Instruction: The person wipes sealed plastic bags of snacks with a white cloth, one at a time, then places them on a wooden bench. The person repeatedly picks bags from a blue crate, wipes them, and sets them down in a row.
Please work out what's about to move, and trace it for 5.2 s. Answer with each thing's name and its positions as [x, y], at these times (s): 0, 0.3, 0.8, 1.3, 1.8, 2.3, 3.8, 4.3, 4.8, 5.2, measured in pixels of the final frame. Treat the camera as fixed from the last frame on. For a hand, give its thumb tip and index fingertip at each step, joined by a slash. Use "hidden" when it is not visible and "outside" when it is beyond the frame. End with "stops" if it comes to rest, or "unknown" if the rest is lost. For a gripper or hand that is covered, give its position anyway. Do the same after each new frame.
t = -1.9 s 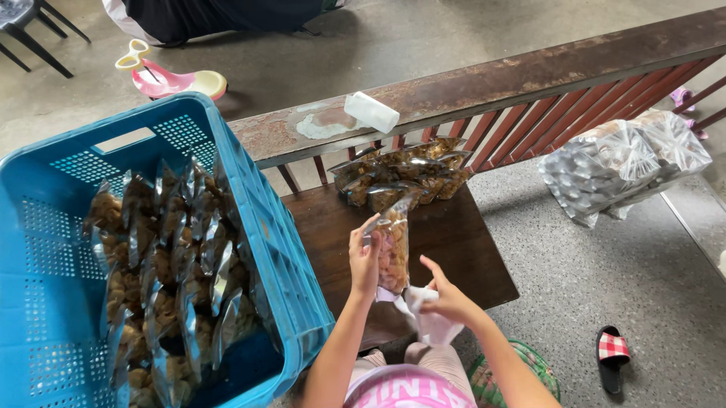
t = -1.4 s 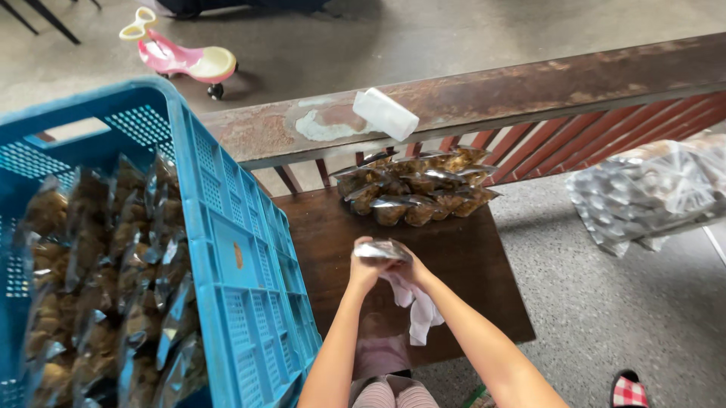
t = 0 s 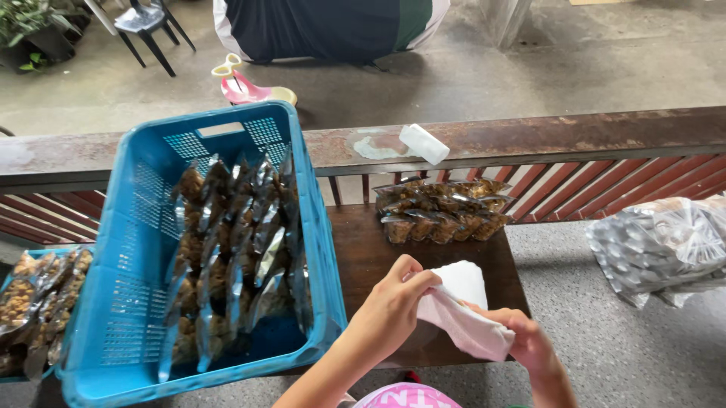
white cloth: [463, 312] [412, 339] [425, 340] [416, 343] [402, 353] outside [404, 345] [438, 315] [472, 301] [430, 317]
clear and silver snack bag: hidden hidden [297, 311] [309, 292] [235, 229] [353, 384] outside [365, 373] [376, 328] [373, 341]
left hand: [426, 293]/[438, 284] [352, 265]/[368, 261] [305, 271]/[298, 290] [312, 293]/[309, 285] [239, 239]/[223, 232] [375, 283]/[377, 281] [372, 308]/[386, 316] [391, 281]/[401, 277] [399, 271]/[391, 275] [400, 289]/[404, 284]
right hand: [512, 322]/[473, 329] [434, 322]/[408, 326] [427, 322]/[417, 306] [391, 324]/[400, 310] [348, 330]/[377, 317] [314, 399]/[357, 369] [401, 357]/[409, 330] [422, 325]/[428, 302] [437, 304]/[445, 281] [429, 316]/[422, 276]

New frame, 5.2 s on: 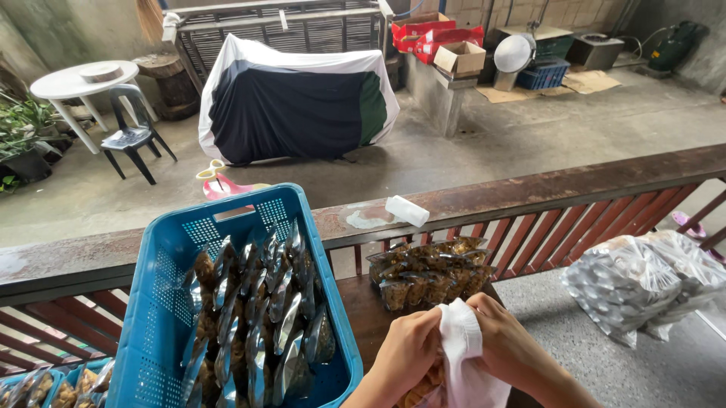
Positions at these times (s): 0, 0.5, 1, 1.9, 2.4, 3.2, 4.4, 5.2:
white cloth: [467, 357] [479, 347] [502, 331] [490, 335] [474, 373] [492, 391] [528, 391] [511, 334]
clear and silver snack bag: [427, 385] [449, 385] [451, 351] [467, 313] [435, 282] [449, 297] [499, 341] [487, 283]
left hand: [440, 330]/[443, 324] [448, 336]/[454, 324] [428, 287]/[431, 296] [476, 349]/[455, 296] [449, 309]/[422, 272] [425, 288]/[413, 272] [490, 320]/[490, 314] [488, 297]/[481, 288]
right hand: [465, 357]/[452, 319] [477, 363]/[464, 330] [464, 341]/[483, 312] [461, 335]/[459, 293] [453, 334]/[443, 316] [469, 369]/[471, 350] [512, 367]/[514, 356] [499, 309]/[499, 299]

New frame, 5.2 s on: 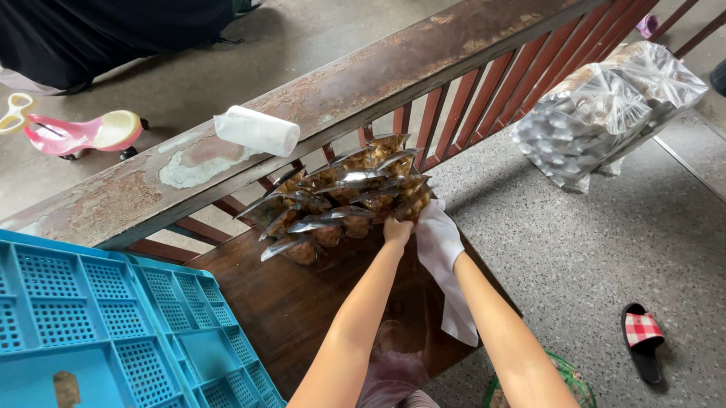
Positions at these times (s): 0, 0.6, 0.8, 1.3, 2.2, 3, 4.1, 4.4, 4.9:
white cloth: [445, 266] [407, 345] outside outside outside outside outside outside outside
clear and silver snack bag: [411, 202] [398, 227] stops
left hand: [416, 216]/[406, 205] [360, 317]/[355, 323] [236, 399]/[228, 401] outside unknown
right hand: [427, 238]/[426, 223] [396, 348]/[389, 333] [359, 405]/[343, 381] outside/[248, 370] outside outside outside outside outside

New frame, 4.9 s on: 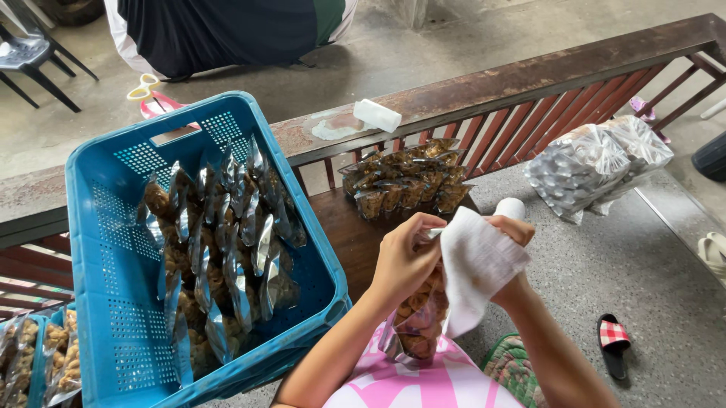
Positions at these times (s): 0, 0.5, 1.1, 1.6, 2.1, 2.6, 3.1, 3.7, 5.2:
white cloth: [476, 263] [452, 255] [457, 264] [467, 264] [470, 278] [491, 270] [485, 252] [486, 213] [450, 241]
clear and silver snack bag: [422, 304] [416, 323] [419, 311] [422, 305] [444, 315] [420, 297] [434, 281] [439, 241] [449, 208]
left hand: [446, 238]/[441, 226] [420, 246]/[425, 233] [424, 241]/[438, 228] [415, 239]/[430, 229] [426, 257]/[431, 245] [399, 242]/[406, 232] [419, 228]/[435, 216] [419, 178]/[404, 154] [465, 251]/[448, 208]
right hand: [454, 256]/[462, 236] [437, 257]/[434, 217] [444, 271]/[442, 240] [466, 251]/[465, 235] [443, 256]/[443, 231] [474, 250]/[484, 240] [473, 241]/[485, 223] [457, 248]/[469, 217] [443, 250]/[470, 199]

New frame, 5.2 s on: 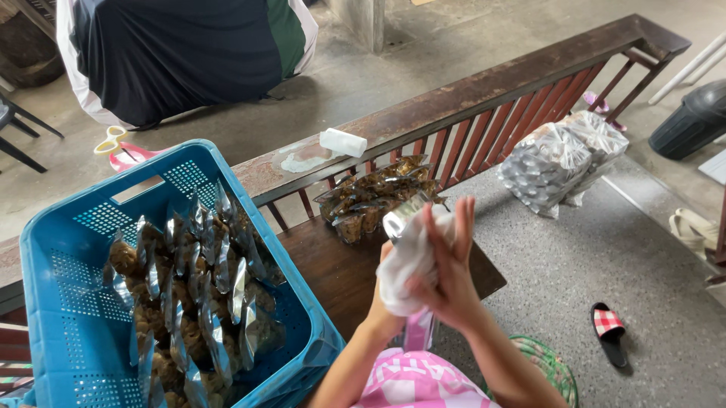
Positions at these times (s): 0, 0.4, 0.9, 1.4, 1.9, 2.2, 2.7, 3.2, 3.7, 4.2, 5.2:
white cloth: [411, 266] [444, 273] [406, 275] [414, 270] [446, 275] [447, 288] [404, 312] [414, 259] [408, 259] [432, 309] [437, 265]
clear and silver snack bag: [408, 232] [401, 246] [367, 234] [388, 244] [369, 240] [376, 244] [395, 224] [400, 229] [392, 233] [384, 246] [412, 226]
left hand: [430, 272]/[410, 230] [406, 293]/[396, 240] [359, 269]/[359, 232] [397, 288]/[381, 243] [328, 247]/[350, 233] [328, 242]/[350, 218] [349, 215]/[368, 202] [390, 265]/[390, 229] [373, 265]/[382, 231] [350, 244]/[365, 221] [416, 223]/[405, 213]
right hand: [406, 276]/[424, 223] [404, 282]/[430, 238] [384, 268]/[404, 227] [400, 282]/[415, 233] [432, 280]/[437, 249] [452, 279]/[420, 265] [410, 325]/[417, 291] [395, 260]/[416, 218] [392, 279]/[422, 227] [409, 314]/[408, 300] [411, 232]/[420, 216]

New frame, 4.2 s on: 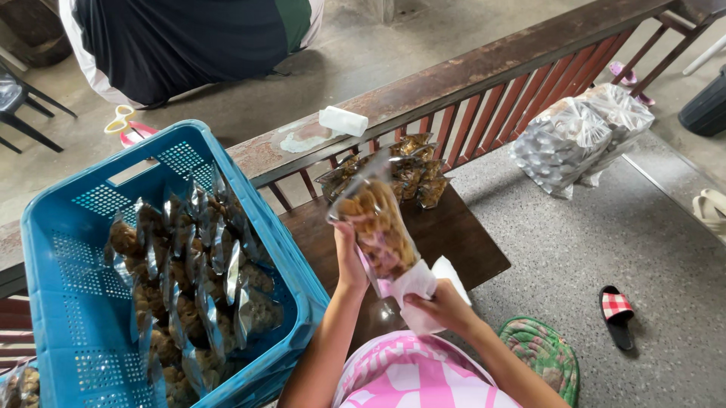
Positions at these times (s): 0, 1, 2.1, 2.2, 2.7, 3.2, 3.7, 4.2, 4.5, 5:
white cloth: [427, 292] [438, 247] [408, 248] [413, 249] [343, 265] [405, 299] [401, 306] [434, 286] [418, 271] [405, 255]
clear and silver snack bag: [377, 229] [414, 207] [407, 202] [407, 202] [407, 202] [407, 202] [407, 202] [407, 202] [407, 202] hidden
clear and silver snack bag: [256, 247] hidden hidden hidden [225, 252] [227, 265] [278, 294] [353, 324] [354, 339] [366, 350]
left hand: [337, 227]/[356, 203] [417, 204]/[407, 194] [349, 226]/[347, 211] [344, 236]/[340, 229] [239, 258]/[227, 263] [191, 225]/[191, 246] [228, 232]/[231, 232] [339, 243]/[332, 256] [357, 265]/[349, 252] [356, 267]/[360, 254]
right hand: [402, 297]/[402, 283] [412, 213]/[422, 197] [441, 264]/[411, 260] [413, 255]/[385, 249] [360, 253]/[347, 242] [409, 272]/[400, 263] [367, 328]/[379, 303] [399, 287]/[407, 273] [389, 292]/[390, 270] [389, 290]/[383, 261]

